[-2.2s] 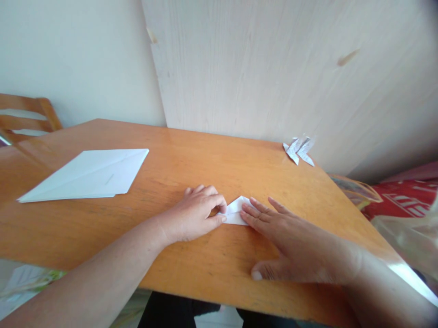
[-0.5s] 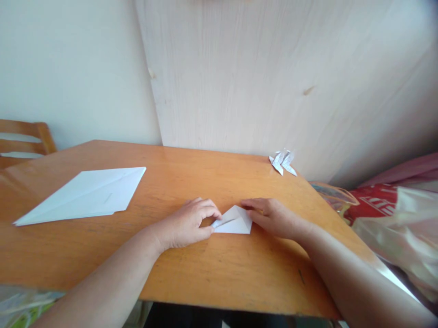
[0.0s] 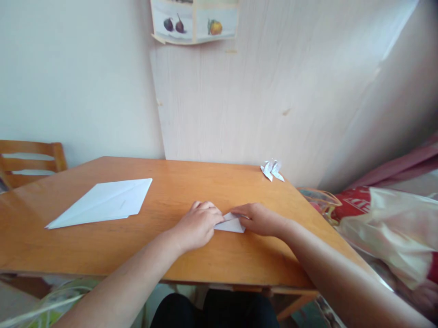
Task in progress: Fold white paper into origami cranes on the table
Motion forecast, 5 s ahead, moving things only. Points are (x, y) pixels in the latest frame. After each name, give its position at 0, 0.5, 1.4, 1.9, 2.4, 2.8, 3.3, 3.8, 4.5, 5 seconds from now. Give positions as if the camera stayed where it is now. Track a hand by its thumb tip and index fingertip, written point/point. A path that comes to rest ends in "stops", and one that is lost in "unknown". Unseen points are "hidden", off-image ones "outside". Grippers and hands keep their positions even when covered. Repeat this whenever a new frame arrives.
folded white origami paper: (231, 223) (238, 249) (234, 262) (232, 256) (231, 252) (230, 251) (231, 249) (231, 247) (235, 250) (232, 249)
left hand: (213, 226)/(227, 227) (229, 255)/(232, 248) (226, 286)/(225, 283) (225, 277)/(223, 279) (222, 264)/(219, 270) (221, 263)/(218, 266) (223, 266)/(235, 257) (226, 265)/(235, 257) stops
right hand: (243, 221)/(230, 221) (256, 280)/(251, 268) (249, 294)/(242, 278) (247, 278)/(246, 281) (244, 259)/(245, 260) (244, 259)/(244, 257) (244, 259)/(244, 256) (238, 262)/(247, 256) (255, 260)/(257, 255) (246, 290)/(234, 281)

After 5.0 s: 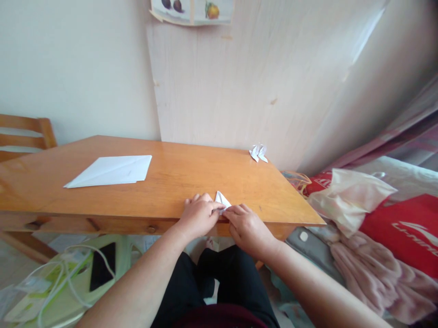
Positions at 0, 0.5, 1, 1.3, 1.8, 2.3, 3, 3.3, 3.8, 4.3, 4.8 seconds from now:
right hand: (231, 223)/(223, 220) (227, 225)/(225, 224) (223, 226)/(221, 222) (224, 227)/(218, 220) (223, 227)/(217, 222) (218, 236)/(214, 223) (223, 231)/(224, 219) (232, 228)/(233, 218) (234, 218)/(235, 210) (230, 212)/(232, 216) (228, 213)/(229, 217)

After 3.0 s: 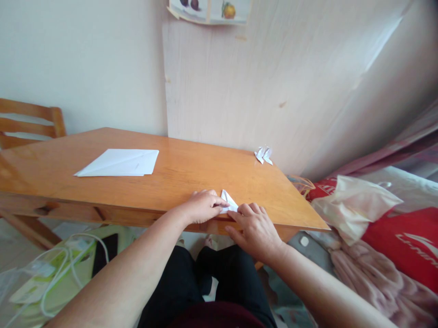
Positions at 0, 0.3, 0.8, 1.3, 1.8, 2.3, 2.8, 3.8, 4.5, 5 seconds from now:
folded white origami paper: (229, 202) (229, 203) (228, 204) (232, 201) (232, 199) (232, 198) (229, 196) (233, 211) (233, 203) (232, 202)
left hand: (226, 209)/(229, 208) (224, 209)/(230, 208) (220, 208)/(225, 201) (220, 209)/(223, 206) (229, 205)/(230, 209) (224, 202)/(223, 202) (225, 205)/(229, 192) (226, 223)/(230, 217) (225, 214)/(225, 216) (225, 207)/(222, 212)
right hand: (228, 229)/(229, 217) (237, 227)/(237, 217) (239, 217)/(240, 209) (235, 211)/(236, 214) (232, 211)/(234, 216) (235, 206)/(237, 209) (238, 198)/(230, 207) (241, 229)/(236, 221) (239, 216)/(239, 221) (238, 209)/(241, 214)

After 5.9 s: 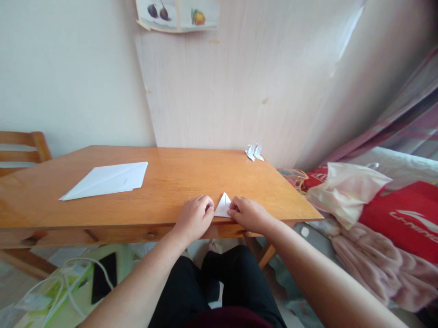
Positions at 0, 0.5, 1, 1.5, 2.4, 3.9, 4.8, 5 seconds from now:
folded white origami paper: (223, 207) (224, 204) (226, 206) (226, 205) (225, 205) (226, 214) (232, 259) (231, 261)
left hand: (210, 208)/(212, 212) (221, 225)/(227, 220) (224, 224)/(228, 220) (226, 222)/(230, 218) (221, 224)/(229, 218) (215, 220)/(220, 219) (232, 239)/(230, 242) (233, 240)/(229, 244)
right hand: (231, 212)/(234, 213) (231, 212)/(233, 211) (237, 208)/(236, 210) (230, 228)/(230, 220) (227, 230)/(228, 220) (237, 223)/(234, 222) (245, 246)/(248, 249) (245, 246)/(250, 250)

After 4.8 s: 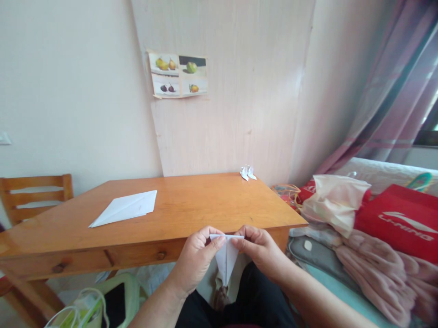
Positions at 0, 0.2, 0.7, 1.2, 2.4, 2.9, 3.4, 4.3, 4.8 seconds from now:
folded white origami paper: (227, 253) (226, 255) (223, 258) (226, 264) (225, 228) (223, 217) (223, 214) stops
left hand: (225, 237)/(225, 242) (226, 238)/(225, 244) (223, 239)/(224, 246) (225, 241)/(223, 249) (222, 222)/(224, 224) (216, 220)/(223, 217) (216, 220)/(223, 218) (217, 203)/(219, 205) (220, 205)/(217, 215)
right hand: (234, 241)/(239, 246) (234, 241)/(240, 247) (233, 241)/(237, 250) (231, 242)/(232, 252) (226, 222)/(227, 225) (228, 223)/(224, 221) (225, 225)/(226, 225) (225, 204)/(224, 208) (226, 206)/(222, 207)

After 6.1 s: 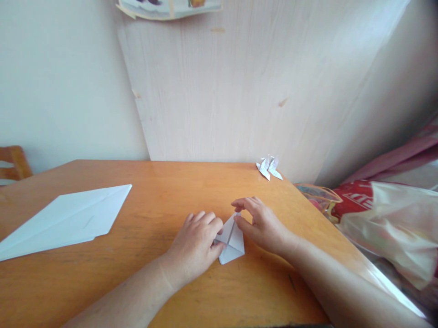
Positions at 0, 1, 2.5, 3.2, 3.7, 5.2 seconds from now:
folded white origami paper: (231, 241) (233, 241) (234, 237) (229, 236) (228, 229) (227, 230)
left hand: (223, 244)/(220, 239) (219, 241)/(223, 236) (226, 250)/(223, 235) (215, 228)/(216, 235) (213, 235)/(222, 226) (217, 238)/(220, 222)
right hand: (239, 216)/(233, 208) (242, 225)/(239, 227) (243, 222)/(232, 218) (246, 228)/(244, 231) (244, 232)/(241, 224) (245, 231)/(238, 230)

